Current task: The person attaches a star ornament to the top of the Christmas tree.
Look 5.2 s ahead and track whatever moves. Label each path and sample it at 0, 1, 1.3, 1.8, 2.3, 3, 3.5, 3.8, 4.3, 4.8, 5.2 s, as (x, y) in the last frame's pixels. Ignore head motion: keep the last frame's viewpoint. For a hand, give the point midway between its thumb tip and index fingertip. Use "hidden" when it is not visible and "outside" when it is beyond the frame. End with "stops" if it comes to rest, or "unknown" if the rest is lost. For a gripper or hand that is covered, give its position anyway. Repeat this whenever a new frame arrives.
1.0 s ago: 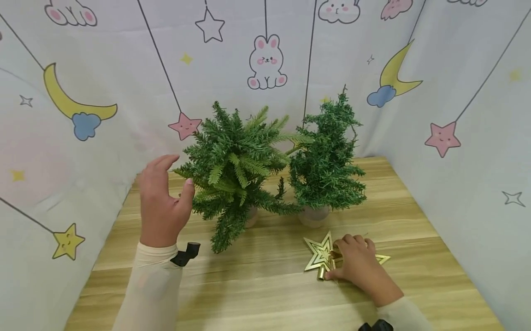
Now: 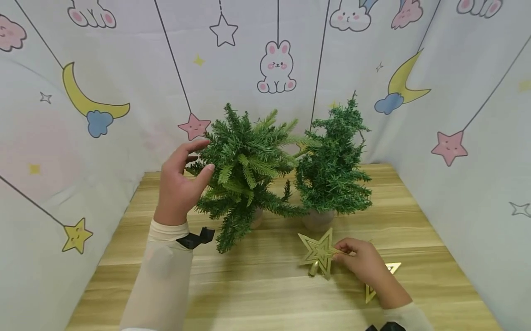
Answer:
gold star tree topper: (319, 251) (326, 175) (311, 133) (257, 77) (218, 65) (222, 84) (225, 85) (225, 86) (225, 84) (221, 88) (220, 89)
left hand: (208, 153) (221, 156) stops
right hand: (327, 251) (342, 173) (328, 130) (278, 71) (237, 57) (236, 76) (240, 78) (240, 78) (239, 78) (237, 79) (243, 75)

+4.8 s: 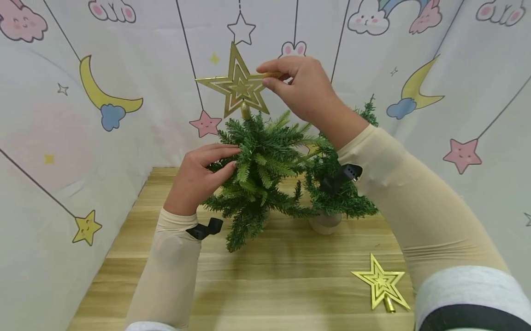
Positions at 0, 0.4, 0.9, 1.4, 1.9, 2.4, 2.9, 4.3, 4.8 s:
gold star tree topper: (381, 280) (381, 280) (381, 280) (381, 280) (381, 280) (385, 282) (389, 282) (450, 146) (435, 61)
left hand: (235, 157) (235, 157) (230, 157) (297, 203) (344, 186) (346, 179) (344, 178) (344, 183) (344, 183)
right hand: (256, 79) (263, 76) (337, 73) (417, 163) (389, 251) (378, 272) (381, 279) (448, 148) (443, 58)

